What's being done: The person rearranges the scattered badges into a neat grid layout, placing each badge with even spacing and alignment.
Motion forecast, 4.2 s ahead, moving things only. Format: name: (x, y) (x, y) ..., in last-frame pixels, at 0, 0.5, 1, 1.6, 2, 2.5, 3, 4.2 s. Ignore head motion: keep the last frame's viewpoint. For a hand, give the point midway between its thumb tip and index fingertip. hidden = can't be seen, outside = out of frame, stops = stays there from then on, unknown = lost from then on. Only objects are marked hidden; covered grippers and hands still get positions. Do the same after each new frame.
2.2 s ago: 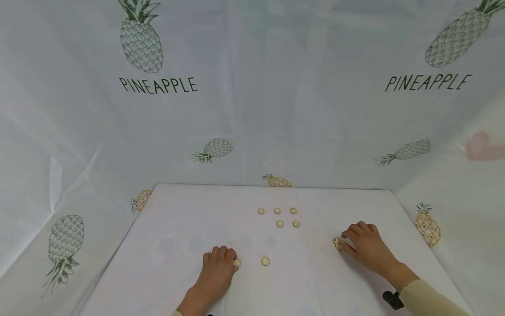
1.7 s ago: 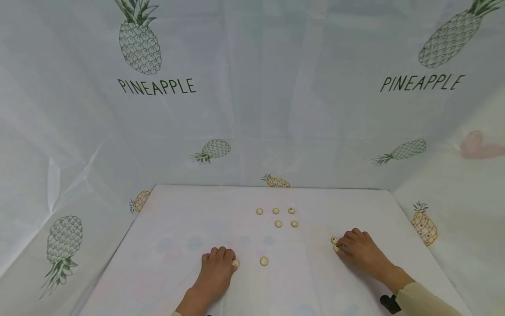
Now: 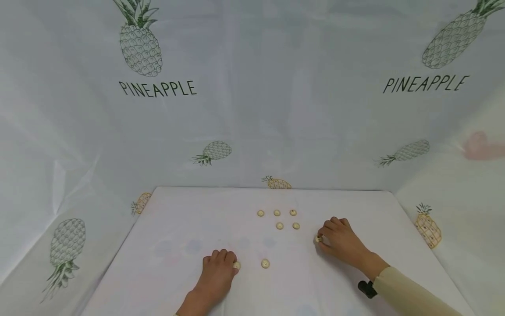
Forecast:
small round cream badge: (318, 240) (291, 227) (271, 225) (261, 226) stops
right hand: (323, 244) (294, 231) (275, 228) (264, 230) (263, 231) (269, 224) (305, 228) (341, 245)

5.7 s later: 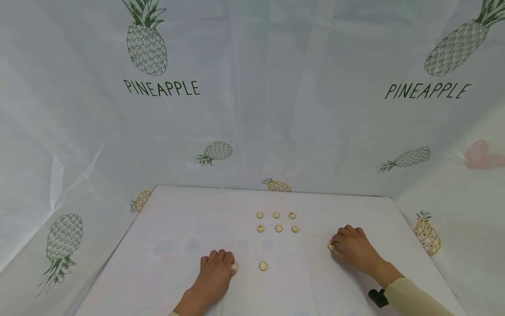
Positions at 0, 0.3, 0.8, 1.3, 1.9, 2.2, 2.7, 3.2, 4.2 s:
small round cream badge: (331, 246) (316, 245) (298, 245) stops
right hand: (336, 251) (323, 250) (304, 249) (303, 248) (303, 248) (302, 248) (301, 248) (293, 245) (267, 266)

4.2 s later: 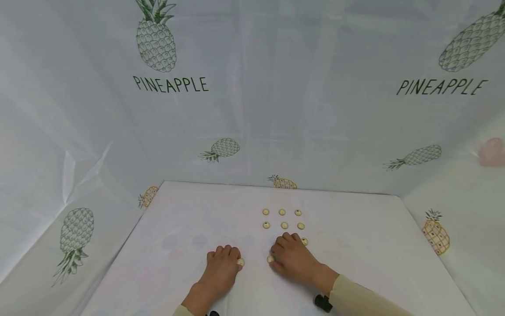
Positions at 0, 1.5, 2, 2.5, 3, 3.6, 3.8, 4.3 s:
small round cream badge: (271, 259) (292, 240) (286, 240) stops
small round cream badge: (241, 262) (241, 262) (241, 262) (241, 261) (241, 262) (258, 244) (265, 240) (266, 239)
left hand: (240, 270) (240, 269) (240, 270) (240, 269) (239, 267) (257, 248) (264, 244) (266, 243)
right hand: (273, 263) (296, 244) (290, 245) stops

